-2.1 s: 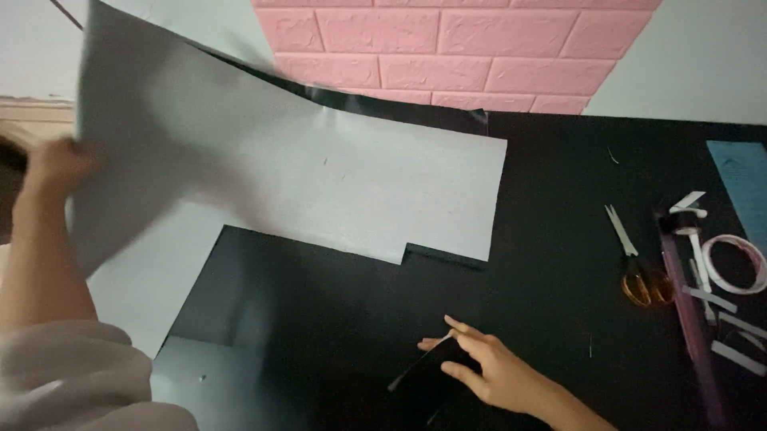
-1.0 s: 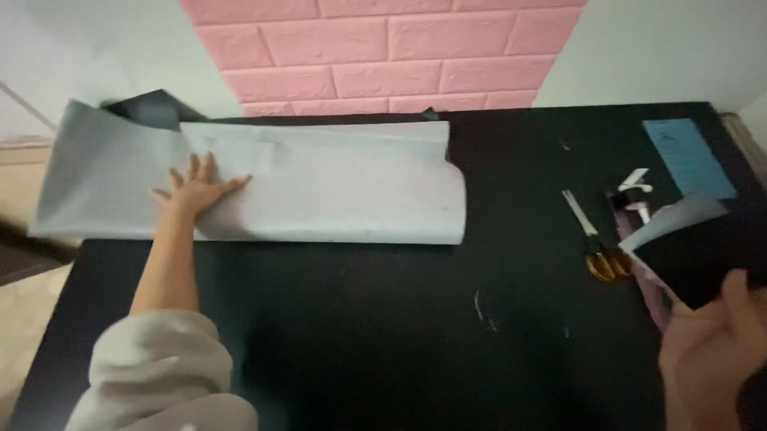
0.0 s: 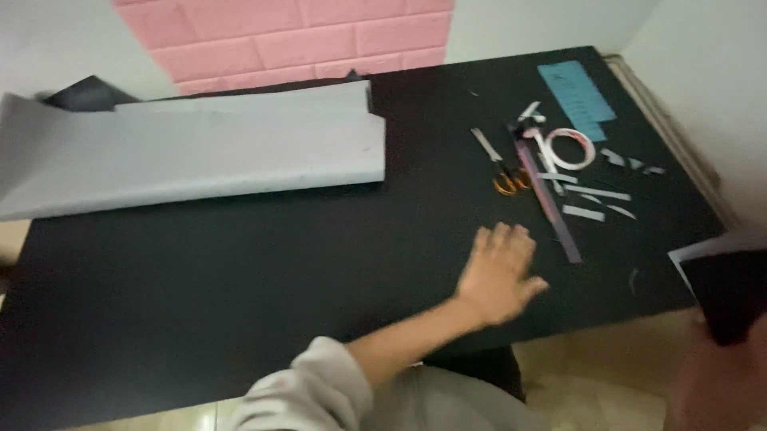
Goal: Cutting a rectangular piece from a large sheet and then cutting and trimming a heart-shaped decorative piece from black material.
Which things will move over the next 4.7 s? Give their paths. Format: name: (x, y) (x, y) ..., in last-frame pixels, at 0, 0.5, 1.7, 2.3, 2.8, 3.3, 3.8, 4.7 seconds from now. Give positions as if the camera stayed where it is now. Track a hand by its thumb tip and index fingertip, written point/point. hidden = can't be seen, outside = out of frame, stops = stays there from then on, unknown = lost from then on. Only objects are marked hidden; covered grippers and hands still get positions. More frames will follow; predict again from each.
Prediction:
black rectangular piece: (725, 285) (639, 292) (393, 275) (374, 267) (375, 268) (374, 267) (376, 262) hidden
translucent purple ruler: (545, 195) (545, 195) (545, 180) (471, 193) (502, 189) stops
white T-shaped tool: (541, 144) (541, 144) (541, 144) (541, 144) (541, 144) (535, 137) (550, 121) (507, 143)
black spool with red label: (527, 127) (527, 127) (527, 127) (527, 127) (527, 127) (527, 127) (529, 145) hidden
left hand: (542, 283)/(529, 241) (576, 374)/(594, 330) (385, 279)/(378, 285) (367, 271)/(365, 272) (368, 271)/(364, 274) (366, 271)/(364, 270) (365, 270)/(363, 264) (494, 159)/(489, 118)
right hand: (701, 309)/(733, 308) (667, 314)/(673, 314) (567, 203)/(573, 212) (498, 239)/(501, 225) (540, 146)/(539, 146) (537, 149)/(542, 152) (562, 114)/(564, 128) (533, 155)/(526, 147)

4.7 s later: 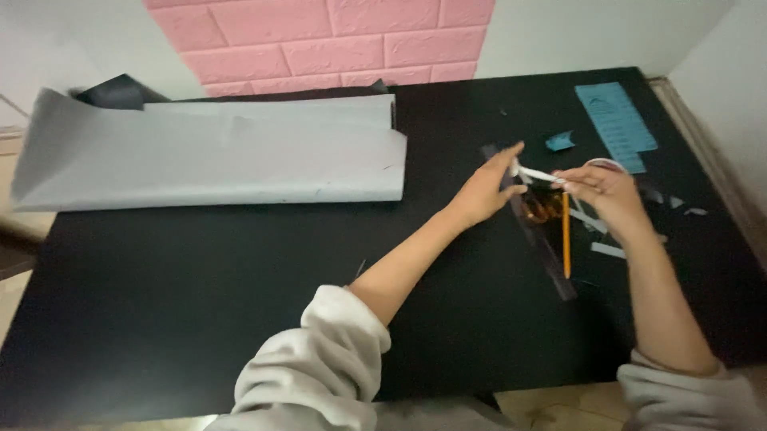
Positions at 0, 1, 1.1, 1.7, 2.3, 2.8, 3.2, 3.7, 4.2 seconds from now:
white T-shaped tool: (537, 175) (424, 254) (411, 253) (394, 270) (394, 289) (385, 282) (378, 272) (365, 258) (362, 258)
small blue paper piece: (560, 141) (557, 143) (568, 135) (703, 94) (700, 215) (601, 202) (459, 274) stops
black scrap with long grey edge: (629, 232) (629, 232) (629, 232) (629, 232) (629, 232) (629, 232) (629, 232) (629, 232) (669, 261)
black scrap with short grey edge: (608, 250) (608, 250) (608, 250) (608, 250) (608, 250) (608, 250) (608, 250) (608, 250) (656, 260)
left hand: (521, 190)/(520, 147) (404, 272)/(409, 260) (390, 274)/(394, 265) (380, 287)/(385, 279) (378, 303)/(384, 296) (363, 296)/(366, 281) (352, 288)/(353, 274) (340, 279)/(325, 262) (331, 277)/(321, 259)
right hand: (564, 190)/(557, 182) (558, 139)/(555, 133) (573, 132)/(574, 124) (708, 82)/(712, 91) (708, 207)/(721, 211) (614, 206)/(608, 213) (559, 250)/(560, 213) (617, 283)/(638, 227) (661, 273)/(682, 265)

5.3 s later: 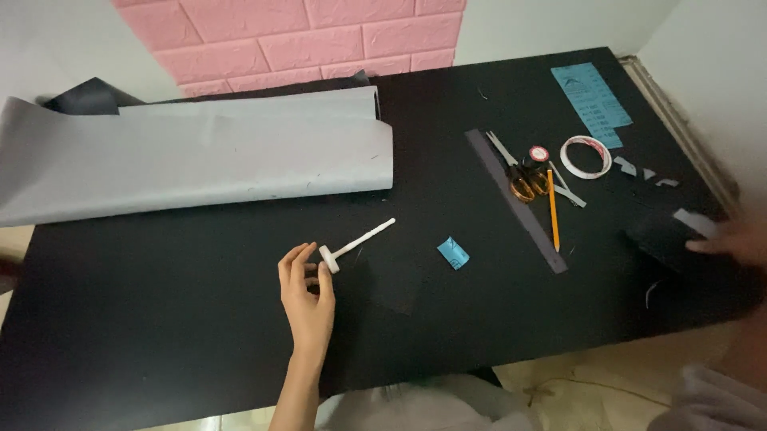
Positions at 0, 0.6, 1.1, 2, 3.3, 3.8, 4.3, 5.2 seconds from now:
black heart-shaped piece: (665, 239) (630, 182) (642, 186) (642, 186) (642, 186) (642, 186) (642, 186) (630, 154)
black scrap with long grey edge: (698, 223) (644, 169) (656, 185) stops
left hand: (322, 264)/(317, 244) (324, 274)/(319, 253) (596, 310)/(601, 308) (447, 240)/(479, 256) (357, 314)/(347, 287) (354, 315)/(344, 289) (352, 314)/(344, 288) (354, 314)/(356, 296)
right hand: (683, 238)/(700, 242) (638, 179)/(671, 160) (601, 112)/(641, 92) outside (638, 152)/(659, 133) unknown

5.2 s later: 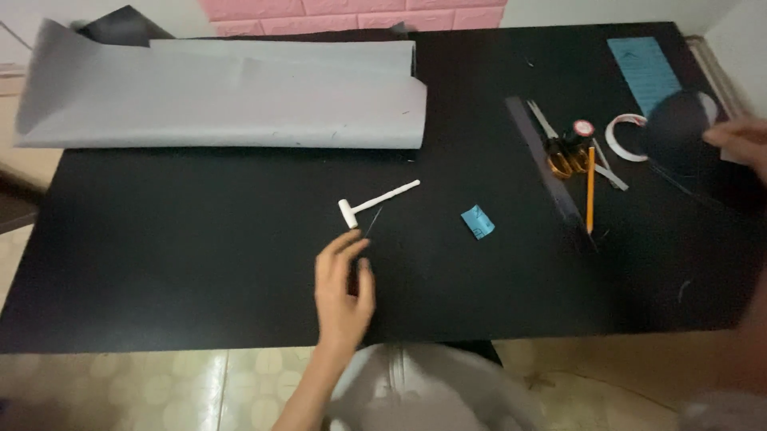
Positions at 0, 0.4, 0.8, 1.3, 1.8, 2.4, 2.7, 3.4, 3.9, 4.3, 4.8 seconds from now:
black rectangular piece: (405, 243) (405, 243) (405, 243) (405, 243) (405, 243) (405, 243) (405, 243) (405, 243) (401, 227) (397, 229) (485, 115)
black heart-shaped piece: (681, 132) (481, 231) (460, 229) (459, 223) (453, 223) (452, 240) (453, 241) (316, 222) (273, 252) (238, 235) (246, 231)
black scrap with short grey edge: (733, 162) (557, 222) (699, 175) stops
left hand: (368, 261)/(372, 244) (461, 231)/(446, 243) (437, 235)/(437, 227) (443, 230)/(426, 254) (434, 228)/(421, 255) (431, 224)/(446, 229) (430, 220)/(447, 224) (303, 212)/(303, 210) (256, 249)/(253, 243) (221, 243)/(218, 244) (240, 244)/(233, 230)
right hand: (696, 136)/(695, 135) (526, 183)/(519, 181) (675, 113)/(675, 110) (451, 237)/(442, 205) (486, 241)/(464, 223) (475, 222)/(465, 225) (478, 220)/(464, 229) (418, 251)/(425, 227) (421, 251)/(431, 228) (422, 254)/(429, 223) (498, 132)/(514, 99)

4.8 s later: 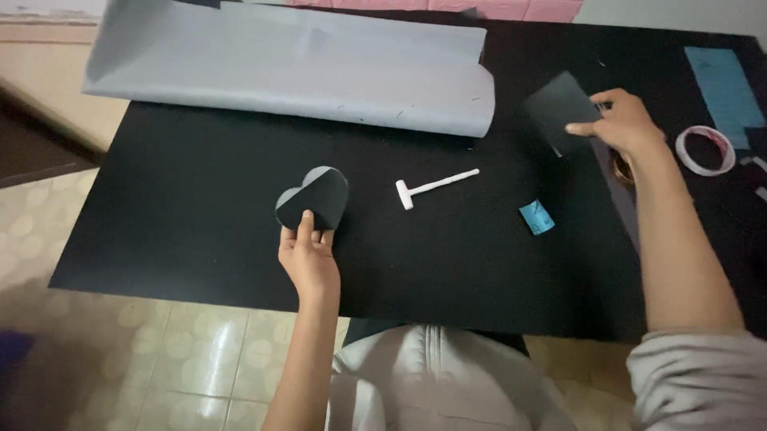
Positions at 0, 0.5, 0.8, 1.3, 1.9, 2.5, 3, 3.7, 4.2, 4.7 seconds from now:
white T-shaped tool: (439, 183) (439, 183) (443, 192) (531, 129) stops
black heart-shaped piece: (314, 201) (317, 197) (326, 190) (375, 184) (460, 190) (462, 123) (465, 119) (427, 92) stops
orange-handled scissors: (623, 168) (623, 168) (623, 168) (623, 168) (623, 168) (636, 148) (557, 120) (514, 163) (489, 162) (487, 163)
left hand: (305, 213)/(297, 199) (311, 211)/(295, 206) (321, 201)/(304, 196) (368, 187)/(357, 183) (445, 193)/(449, 181) (444, 121)/(439, 113) (455, 109)/(452, 101) (417, 120)/(417, 115) (411, 116)/(409, 108) (416, 116)/(416, 107)
right hand: (570, 133)/(590, 102) (474, 193)/(464, 175) (468, 192)/(464, 187) (546, 141)/(549, 137) (633, 162)/(644, 156) (637, 172)/(648, 161) (535, 138)/(539, 136) (494, 171)/(505, 175) (481, 186)/(504, 186) (481, 188)/(503, 188)

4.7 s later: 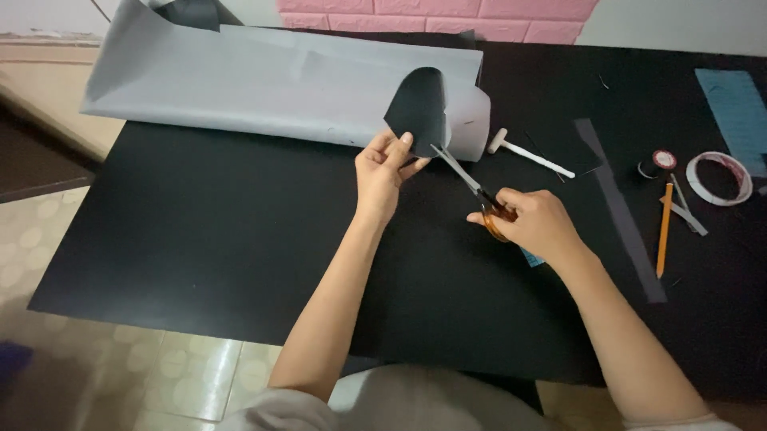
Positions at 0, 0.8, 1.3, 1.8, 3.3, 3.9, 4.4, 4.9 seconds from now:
black heart-shaped piece: (418, 113) (423, 114) (422, 113) (419, 113) (424, 114) (436, 118) stops
left hand: (408, 141)/(409, 132) (415, 144)/(418, 135) (415, 144)/(418, 134) (416, 147)/(418, 136) (432, 156)/(422, 135) (439, 163)/(430, 143) (439, 162)/(430, 142) (430, 158)/(424, 141)
right hand: (475, 218)/(499, 219) (474, 218)/(495, 217) (470, 219)/(491, 221) (468, 216)/(491, 220) (466, 213)/(487, 223) (461, 213)/(482, 226) (467, 211)/(486, 225) (461, 221)/(481, 231)

